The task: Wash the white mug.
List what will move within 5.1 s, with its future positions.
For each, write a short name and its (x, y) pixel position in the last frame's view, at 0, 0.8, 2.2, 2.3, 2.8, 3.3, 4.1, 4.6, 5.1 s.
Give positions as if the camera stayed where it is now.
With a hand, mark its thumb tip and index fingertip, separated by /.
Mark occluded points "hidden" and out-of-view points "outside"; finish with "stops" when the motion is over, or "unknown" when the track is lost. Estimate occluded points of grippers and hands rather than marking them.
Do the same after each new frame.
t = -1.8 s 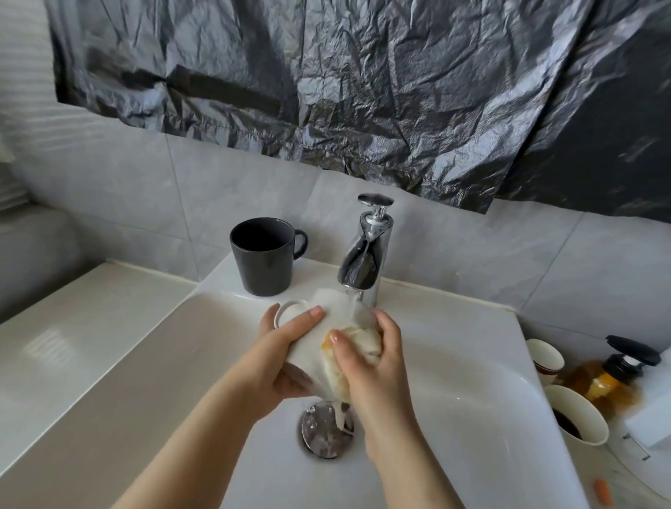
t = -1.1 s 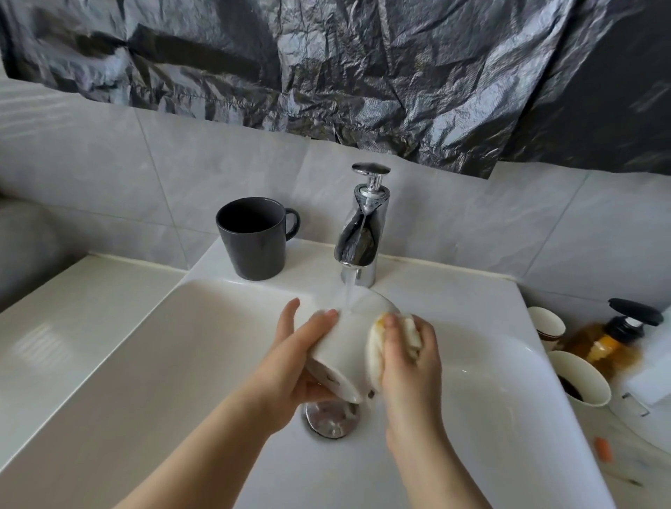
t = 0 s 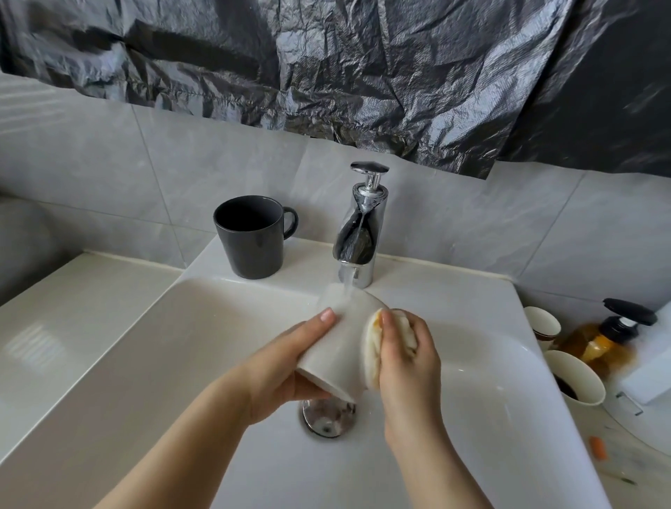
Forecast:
white mug: (342, 342) (329, 338) (330, 354) (326, 351) (311, 334) (321, 342) (315, 328) (325, 336) (333, 349)
cream dishcloth: (385, 342) (377, 339) (386, 346) (380, 344) (356, 370) (368, 354) (341, 347) (367, 340) (377, 344)
left hand: (345, 312)/(351, 333) (320, 304)/(338, 316) (338, 334)/(335, 312) (340, 329)/(343, 328) (312, 298)/(335, 313) (344, 322)/(316, 311) (318, 303)/(347, 317) (318, 284)/(350, 311) (346, 325)/(336, 313)
right hand: (381, 308)/(382, 310) (371, 308)/(384, 285) (373, 352)/(362, 321) (377, 342)/(366, 311) (354, 332)/(354, 334) (392, 306)/(371, 310) (330, 323)/(344, 288) (353, 308)/(365, 285) (378, 308)/(381, 314)

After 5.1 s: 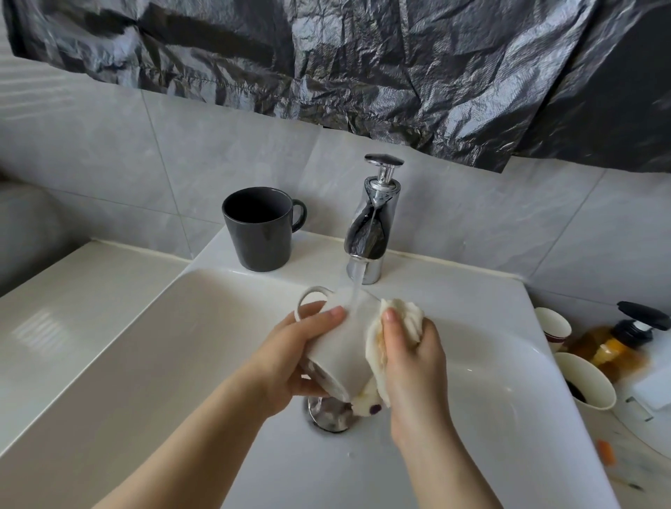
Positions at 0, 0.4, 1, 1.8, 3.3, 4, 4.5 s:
white mug: (341, 344) (340, 333) (335, 358) (337, 341) (327, 339) (339, 355) (342, 353)
cream dishcloth: (386, 341) (391, 343) (399, 371) hidden (376, 382) (364, 406) (355, 424)
left hand: (356, 321)/(344, 309) (321, 289)/(339, 308) (303, 289)/(289, 331) (342, 311)/(305, 341) (316, 292)/(325, 304) (336, 310)/(345, 316) (336, 311)/(346, 318)
right hand: (388, 305)/(390, 311) (371, 314)/(379, 293) (357, 347)/(374, 341) (341, 380)/(325, 348) (359, 353)/(351, 333) (314, 414)/(306, 378) (323, 404)/(312, 358)

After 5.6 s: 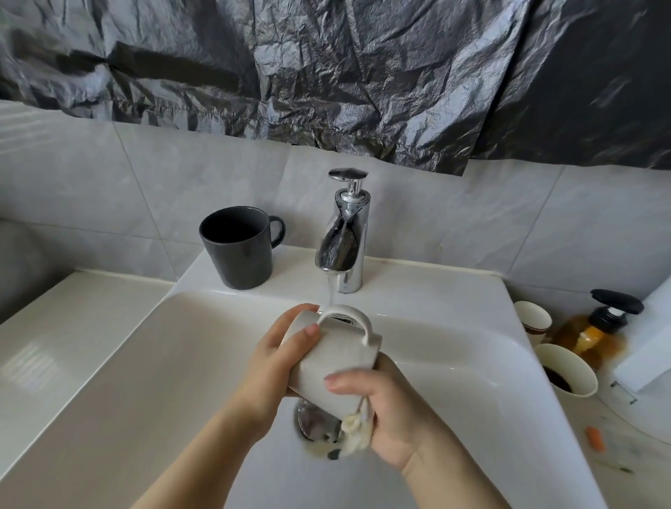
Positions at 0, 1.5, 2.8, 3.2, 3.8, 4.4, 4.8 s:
white mug: (333, 367) (341, 365) (348, 372) (345, 364) (336, 331) (338, 325) (295, 286)
cream dishcloth: (354, 430) (361, 432) (379, 415) (400, 335) (368, 404) (372, 392) (359, 374)
left hand: (323, 332)/(328, 313) (337, 327)/(339, 314) (340, 340)/(353, 332) (326, 317)/(307, 355) (281, 311)/(292, 348) (299, 308)/(293, 352) (260, 289)/(277, 322)
right hand: (322, 392)/(301, 348) (323, 379)/(311, 351) (349, 386)/(321, 347) (390, 317)/(393, 304) (374, 334)/(361, 320) (370, 330)/(367, 333) (355, 341)/(350, 322)

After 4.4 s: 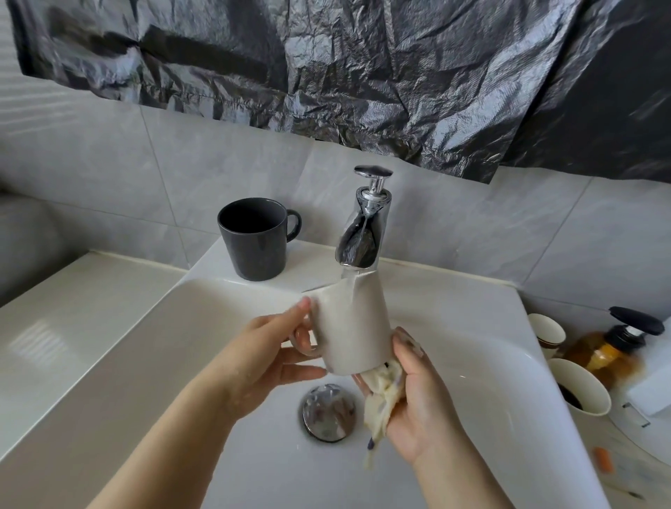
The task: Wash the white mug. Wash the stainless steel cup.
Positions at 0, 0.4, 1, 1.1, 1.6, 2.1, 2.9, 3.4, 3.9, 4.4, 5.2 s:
white mug: (349, 323) (309, 282) (313, 269) (313, 263) (310, 250) stops
cream dishcloth: (382, 394) (369, 374) (365, 377) (365, 376) (363, 381) (396, 405) outside outside outside outside (536, 470)
stainless steel cup: hidden hidden hidden hidden hidden outside outside outside outside outside (452, 411)
left hand: (315, 303)/(306, 346) (275, 281)/(291, 316) (301, 281)/(316, 300) (301, 271)/(317, 288) (306, 256)/(311, 272) (312, 352)/(319, 348) (495, 490)/(514, 502) outside outside outside (523, 449)/(441, 361)
right hand: (382, 331)/(380, 334) (367, 340)/(362, 321) (363, 339)/(354, 324) (364, 339)/(356, 321) (359, 345)/(353, 330) (406, 341)/(388, 355) (574, 490)/outside outside outside outside (528, 401)/(547, 443)

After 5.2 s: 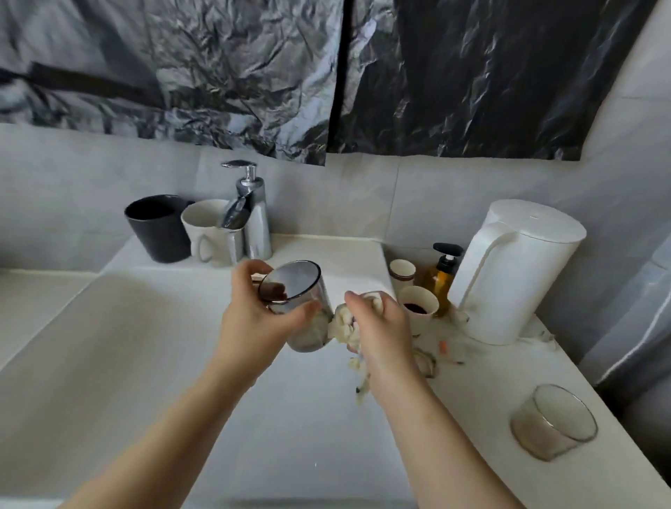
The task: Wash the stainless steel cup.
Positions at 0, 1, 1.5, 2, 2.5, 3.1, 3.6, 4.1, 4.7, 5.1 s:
cream dishcloth: (349, 327) (295, 324) (297, 327) (283, 298) (224, 300) (224, 296) (239, 279) (240, 302) (236, 310) (243, 312)
stainless steel cup: (298, 304) (247, 315) (245, 321) (244, 313) (221, 318) (222, 309) (241, 316) (237, 311) stops
left hand: (322, 306)/(282, 272) (258, 312)/(237, 288) (233, 289)/(264, 316) (247, 282)/(257, 305) (220, 271)/(248, 292) (218, 268)/(238, 295) (234, 274)/(259, 294) (232, 270)/(251, 287) (233, 272)/(255, 288) (232, 275)/(261, 291)
right hand: (345, 292)/(352, 310) (292, 297)/(296, 312) (296, 295)/(297, 310) (278, 283)/(284, 271) (220, 304)/(211, 284) (218, 295)/(211, 280) (240, 273)/(236, 270) (235, 273)/(230, 255) (238, 286)/(245, 260) (249, 279)/(254, 256)

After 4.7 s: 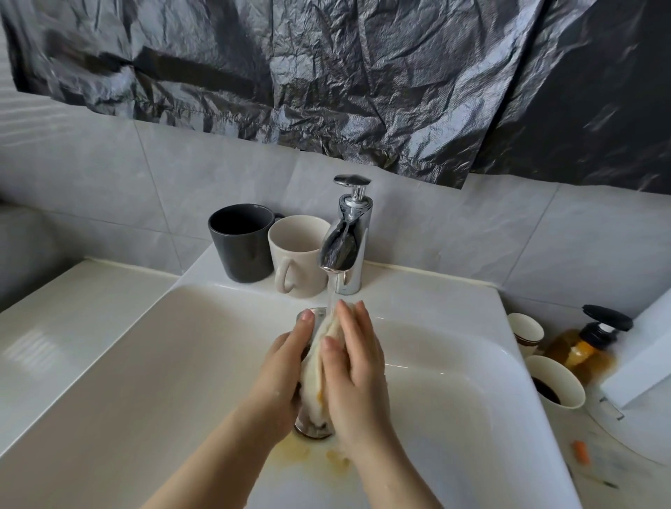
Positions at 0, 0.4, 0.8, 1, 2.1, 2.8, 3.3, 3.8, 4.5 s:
cream dishcloth: (318, 367) (327, 371) (348, 384) (319, 371) (343, 375) (342, 386) (342, 355) (372, 351) (344, 356)
stainless steel cup: (310, 355) (314, 356) (332, 358) (305, 360) (324, 351) (328, 347) (322, 339) (326, 342) (312, 343)
left hand: (316, 312)/(337, 331) (315, 314)/(344, 337) (317, 316)/(346, 337) (321, 310)/(327, 321) (310, 308)/(342, 342) (324, 304)/(350, 333) (332, 315)/(348, 327) (317, 317)/(338, 332) (303, 304)/(321, 326)
right hand: (325, 336)/(333, 299) (338, 327)/(347, 297) (362, 331)/(361, 303) (324, 338)/(322, 302) (352, 330)/(362, 299) (355, 329)/(361, 302) (344, 323)/(361, 288) (389, 312)/(384, 311) (307, 381)/(318, 340)

